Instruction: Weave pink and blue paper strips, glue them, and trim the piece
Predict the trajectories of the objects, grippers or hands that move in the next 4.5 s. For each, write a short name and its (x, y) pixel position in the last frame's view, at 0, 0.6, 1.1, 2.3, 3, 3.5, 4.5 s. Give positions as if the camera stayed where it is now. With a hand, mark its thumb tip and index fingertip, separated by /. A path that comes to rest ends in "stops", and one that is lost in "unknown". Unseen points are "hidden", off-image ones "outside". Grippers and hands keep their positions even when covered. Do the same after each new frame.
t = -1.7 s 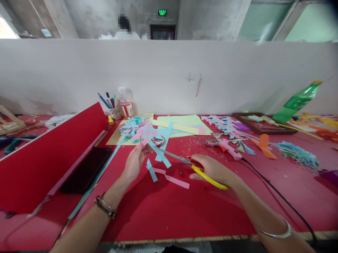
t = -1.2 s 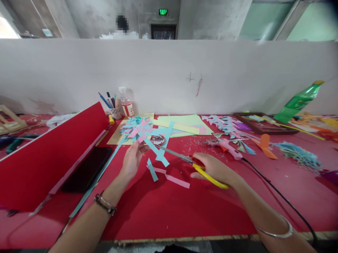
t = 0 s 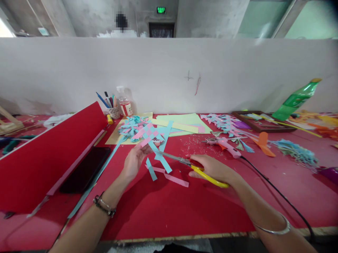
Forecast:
woven pink and blue paper fish: (149, 134) (150, 133) (150, 134) (155, 137) (180, 154) (184, 150) (181, 153)
short blue paper offcut: (151, 169) (151, 169) (151, 169) (151, 169) (151, 169) (157, 175) (159, 178)
left hand: (143, 143)/(152, 142) (144, 144)/(153, 143) (143, 144)/(151, 143) (147, 146)/(154, 150) (165, 168)/(169, 165) (148, 175)/(151, 169) (150, 178)/(155, 177)
right hand: (189, 174)/(188, 163) (189, 172)/(189, 165) (189, 173)/(193, 169) (190, 166)/(199, 166) (185, 157)/(184, 158) (190, 151)/(188, 152) (186, 154)/(186, 156)

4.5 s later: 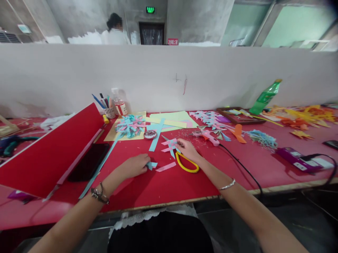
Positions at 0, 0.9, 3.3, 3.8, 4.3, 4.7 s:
short blue paper offcut: (153, 164) (164, 168) hidden hidden hidden hidden
left hand: (145, 166)/(150, 166) (164, 170)/(163, 166) (115, 124)/(119, 126) (112, 127)/(116, 128) (110, 129)/(108, 126) (113, 156)/(115, 149)

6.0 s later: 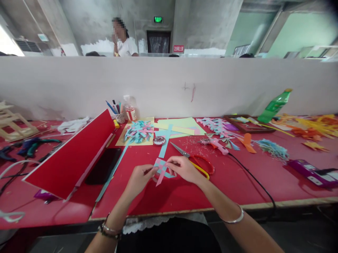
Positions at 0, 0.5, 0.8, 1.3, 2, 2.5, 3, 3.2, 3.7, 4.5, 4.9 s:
scissors with yellow and red handles: (193, 160) (193, 160) (193, 160) (193, 160) (193, 160) (193, 160) (193, 160) (193, 160) (191, 160) (188, 155) (180, 129)
woven pink and blue paper fish: (161, 167) (157, 165) (151, 162) (137, 159) (137, 156) stops
long blue paper strip: (166, 141) (166, 141) (166, 141) (166, 141) (165, 143) (170, 179) (164, 185) (160, 187) (155, 187) stops
left hand: (159, 167)/(158, 176) (151, 169)/(151, 177) (143, 166)/(140, 175) (127, 161)/(126, 166) (144, 179)/(145, 166) (171, 183)/(173, 174) (157, 185)/(162, 184) (154, 187)/(160, 184) (151, 187)/(155, 188) stops
right hand: (166, 164)/(167, 170) (163, 162)/(166, 168) (158, 162)/(161, 167) (160, 160)/(161, 149) (167, 153)/(163, 151) (177, 175)/(173, 178) (197, 181)/(194, 182) (199, 176)/(194, 171) (197, 170)/(195, 163) (195, 162)/(194, 156) (183, 132)/(184, 131)

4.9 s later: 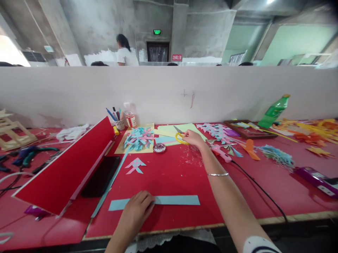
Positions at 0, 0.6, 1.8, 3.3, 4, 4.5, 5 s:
long blue paper strip: (155, 200) (155, 198) (175, 201) (174, 200) (181, 198) (180, 199) (173, 200)
left hand: (152, 202)/(154, 202) (154, 202)/(155, 203) (163, 205)/(164, 208) (150, 203)/(147, 206) (168, 223)/(170, 206) (180, 226)/(177, 203) (179, 212)/(179, 199)
right hand: (184, 139)/(185, 138) (176, 135)/(176, 135) (182, 201)/(179, 203) (173, 197)/(175, 201) (172, 197)/(174, 200) (194, 196)/(195, 198) (188, 198)/(188, 201)

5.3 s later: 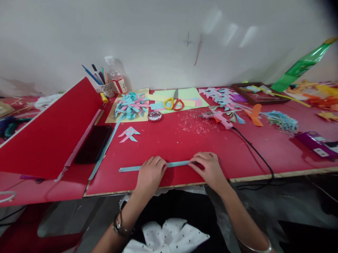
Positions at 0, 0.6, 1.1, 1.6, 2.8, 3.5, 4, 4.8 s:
left hand: (165, 165)/(165, 167) (174, 164)/(172, 164) (175, 163)/(172, 163) (173, 164)/(169, 164) (168, 164)/(166, 163) (153, 165)/(152, 166) (134, 166)/(138, 166) (153, 180)/(157, 165)
right hand: (188, 163)/(189, 164) (191, 160)/(193, 162) (195, 158)/(197, 161) (202, 157)/(206, 160) (178, 160)/(178, 163) (196, 157)/(198, 159) (200, 156)/(201, 158) (201, 155)/(202, 156)

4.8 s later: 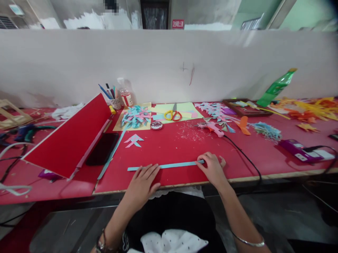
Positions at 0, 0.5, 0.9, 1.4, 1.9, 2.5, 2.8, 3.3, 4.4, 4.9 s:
long blue paper strip: (166, 166) (167, 165) (166, 165) (170, 165) (170, 165) (161, 165) (159, 165) (158, 166) (154, 170) (154, 162)
left hand: (155, 181)/(159, 168) (161, 189)/(161, 168) (159, 187)/(160, 169) (158, 185)/(160, 168) (159, 185)/(159, 167) (157, 165)/(159, 168) (160, 166)/(158, 169) (156, 166)/(155, 172) (146, 170)/(147, 174) (135, 160)/(137, 159)
right hand: (198, 160)/(198, 161) (162, 183)/(161, 169) (163, 183)/(162, 167) (179, 179)/(178, 165) (211, 166)/(210, 160) (169, 165)/(164, 165) (165, 164)/(166, 168) (181, 161)/(181, 164) (167, 164)/(168, 171) (181, 159)/(182, 164)

